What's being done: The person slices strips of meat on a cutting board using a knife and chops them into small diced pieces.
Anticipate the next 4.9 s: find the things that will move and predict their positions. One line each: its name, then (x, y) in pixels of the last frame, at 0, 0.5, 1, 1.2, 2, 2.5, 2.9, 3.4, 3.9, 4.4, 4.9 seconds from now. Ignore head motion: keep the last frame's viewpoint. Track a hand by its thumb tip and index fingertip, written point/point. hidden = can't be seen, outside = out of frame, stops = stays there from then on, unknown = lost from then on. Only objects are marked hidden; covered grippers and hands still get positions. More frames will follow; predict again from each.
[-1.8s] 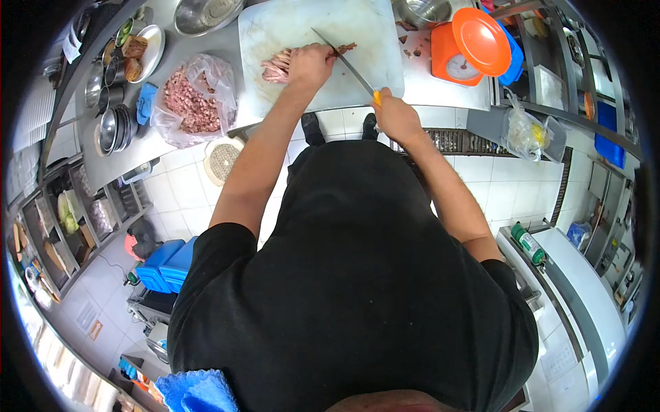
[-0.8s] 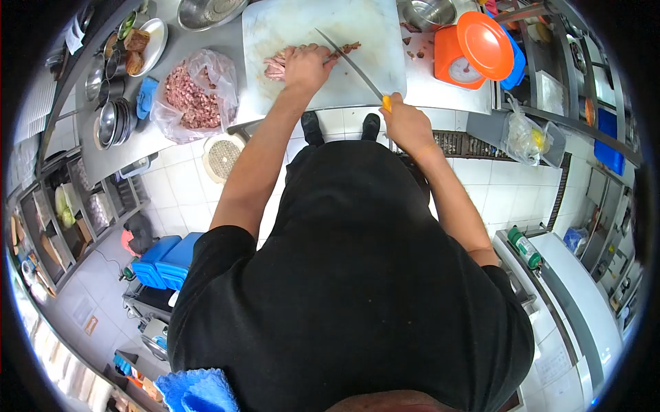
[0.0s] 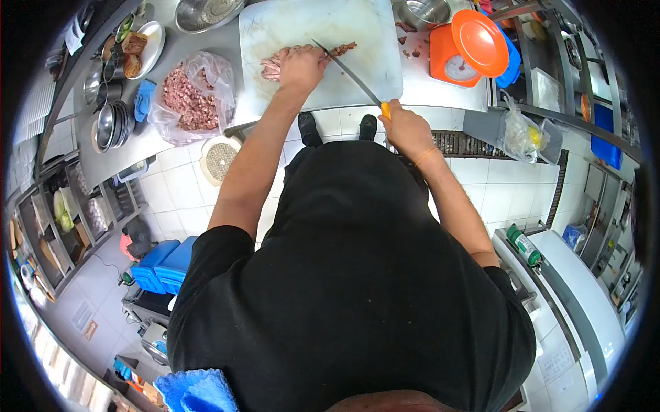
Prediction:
yellow-handled knife: (360, 84) (356, 82) (374, 80) (365, 79) (356, 75) (248, 75) (230, 78) (363, 75) (367, 84) stops
small bunch of meat strips and pieces: (338, 50) (341, 49) (342, 48) (339, 48) (328, 47) (199, 71) hidden hidden hidden hidden hidden
left hand: (326, 61)/(322, 57) (325, 58)/(322, 58) (334, 54)/(335, 42) (340, 58)/(338, 34) (334, 54)/(330, 40) (209, 69)/(199, 63) (183, 102)/(175, 99) (271, 63)/(273, 53) (286, 59)/(293, 52) stops
right hand: (381, 117)/(394, 111) (375, 111)/(389, 109) (382, 113)/(391, 115) (374, 113)/(386, 114) (365, 109)/(378, 112) (271, 95)/(286, 82) (252, 92)/(259, 74) (380, 111)/(395, 111) (382, 116)/(396, 116) stops

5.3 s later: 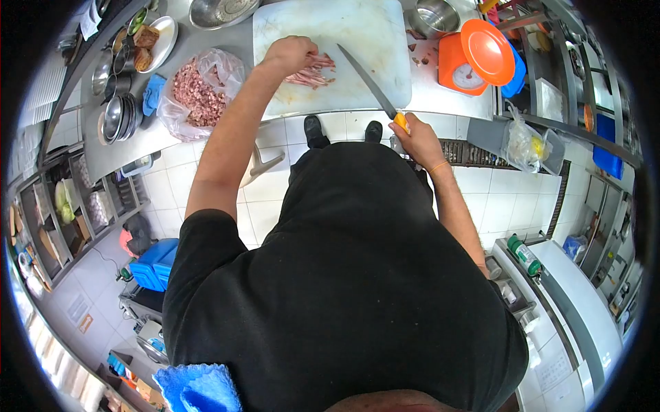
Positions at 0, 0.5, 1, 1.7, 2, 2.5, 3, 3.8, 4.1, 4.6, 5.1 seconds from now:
yellow-handled knife: (377, 92) (396, 87) (392, 89) (391, 84) (391, 82) (390, 86) (375, 63) (365, 59) (376, 69) (361, 62) (375, 77)
bunch of meat strips and pieces: (320, 61) (327, 56) (337, 51) (350, 49) stops
left hand: (309, 60)/(313, 52) (314, 60)/(327, 46) (335, 57)/(339, 46) (354, 59)/(351, 43) (354, 58)/(349, 44) (355, 54)/(351, 48) (357, 55)/(350, 46) (354, 56)/(348, 47) (352, 58)/(343, 49) (350, 58)/(344, 50) (345, 60)/(338, 53)
right hand: (391, 124)/(405, 125) (406, 120)/(418, 123) (403, 120)/(416, 122) (404, 117)/(418, 117) (405, 117)/(417, 116) (406, 118)/(418, 113) (394, 96)/(406, 92) (384, 89)/(393, 86) (397, 102)/(409, 97) (380, 92)/(388, 90) (396, 109)/(407, 105)

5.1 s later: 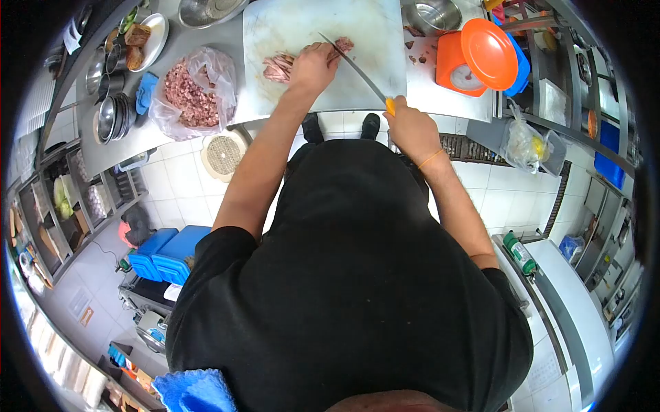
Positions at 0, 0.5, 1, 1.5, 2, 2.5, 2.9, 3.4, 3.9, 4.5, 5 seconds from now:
yellow-handled knife: (366, 79) (335, 47) (365, 81) (334, 52) (355, 82) (327, 51) (350, 82) (324, 56) (348, 86) (315, 56) (319, 60)
left hand: (337, 59)/(330, 52) (337, 59)/(331, 53) (335, 62)/(329, 52) (336, 63)/(329, 55) (330, 65)/(325, 58) (329, 68)/(325, 59) (326, 67)/(321, 62) (328, 68)/(322, 64) (325, 71)/(320, 66) (321, 73)/(319, 68) (318, 67)/(310, 56)
right hand: (387, 114)/(399, 109) (358, 78)/(368, 74) (385, 116)/(399, 110) (356, 84)/(366, 81) (377, 117)/(389, 112) (351, 81)/(361, 79) (373, 118)/(386, 112) (348, 86)/(358, 83) (368, 119)/(382, 113) (338, 86)/(349, 82) (342, 90)/(354, 85)

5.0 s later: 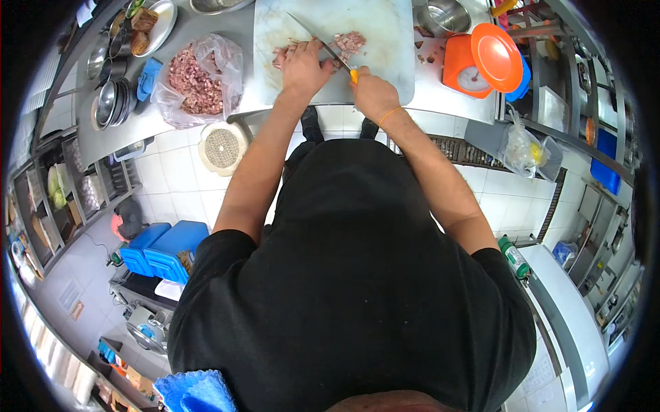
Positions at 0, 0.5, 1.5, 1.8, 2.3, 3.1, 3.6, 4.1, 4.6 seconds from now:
yellow-handled knife: (331, 53) (327, 48) (335, 58) (329, 54) (338, 44) (333, 59) (336, 42) (392, 60) (389, 78)
left hand: (329, 60)/(322, 48) (336, 64)/(332, 61) (333, 71)/(328, 64) (332, 69)/(331, 65) (330, 64)/(328, 61) (315, 48)/(313, 45) (321, 52)/(314, 49) (316, 62)/(311, 56) (328, 65)/(333, 43)
right hand: (352, 83)/(364, 80) (351, 79)/(361, 77) (357, 90)/(369, 84) (349, 87)/(361, 82) (358, 81)/(371, 75) (353, 91)/(363, 88) (356, 76)/(368, 71) (398, 94)/(412, 97) (395, 111)/(405, 116)

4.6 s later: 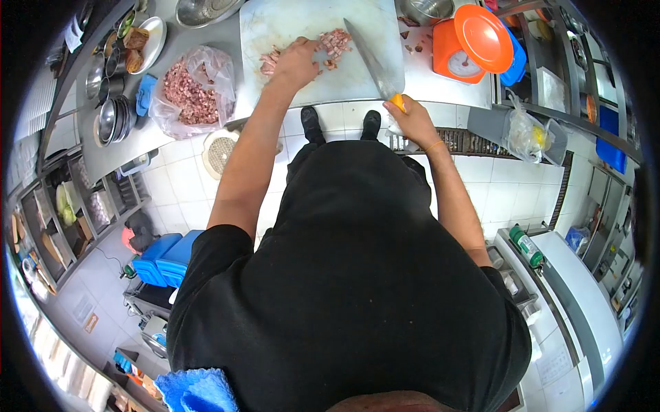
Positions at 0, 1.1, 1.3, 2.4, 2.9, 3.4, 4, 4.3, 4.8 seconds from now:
yellow-handled knife: (376, 71) (346, 79) (338, 75) (337, 55) (360, 70) (360, 71) (362, 73) (360, 71) (353, 75)
bunch of meat strips and pieces: (333, 45) (333, 43) (322, 38) hidden hidden hidden hidden hidden hidden
pile of meat strips: (274, 62) (274, 62) (274, 62) (274, 62) (287, 68) (290, 71) (295, 63) (296, 60) (301, 59)
left hand: (315, 64)/(317, 42) (336, 37)/(337, 32) (324, 30)/(325, 24) (188, 73)/(179, 64) (277, 82)/(283, 52) (292, 85)/(297, 52) (304, 69)/(293, 51) (308, 64)/(298, 49) (310, 59)/(304, 49)
right hand: (385, 103)/(397, 107) (346, 106)/(357, 110) (338, 100)/(349, 101) (357, 89)/(375, 89) (378, 104)/(394, 105) (376, 107)/(391, 106) (379, 107)/(394, 109) (377, 104)/(394, 105) (373, 106)/(388, 104)

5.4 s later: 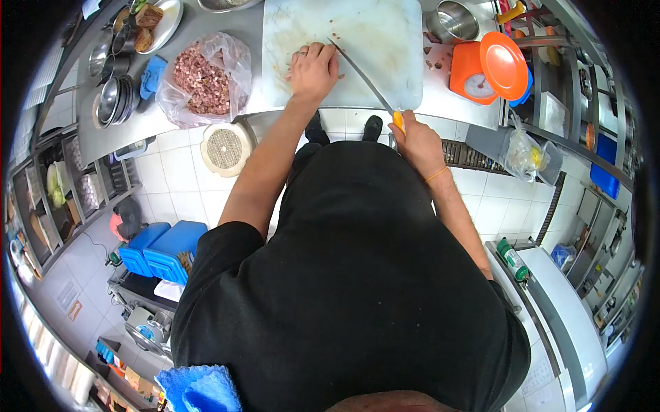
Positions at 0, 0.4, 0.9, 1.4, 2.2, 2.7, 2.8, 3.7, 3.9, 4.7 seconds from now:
yellow-handled knife: (374, 90) (365, 83) (367, 76) (349, 70) (361, 86) (340, 55) (347, 65) (313, 43) (317, 38) (324, 58)
left hand: (335, 57)/(333, 52) (334, 56)/(333, 53) (333, 57)/(328, 51) (332, 56)/(329, 53) (328, 59)/(324, 54) (327, 60)/(324, 56) (325, 60)/(322, 55) (323, 60)/(320, 55) (323, 60)/(320, 56) (319, 63)/(318, 56)
right hand: (392, 126)/(407, 122) (382, 117)/(394, 113) (389, 112)/(402, 107) (369, 102)/(379, 98) (381, 118)/(392, 115) (362, 87)/(374, 83) (370, 98)/(382, 94) (337, 70)/(348, 66) (342, 67)/(353, 60) (345, 91)/(357, 87)

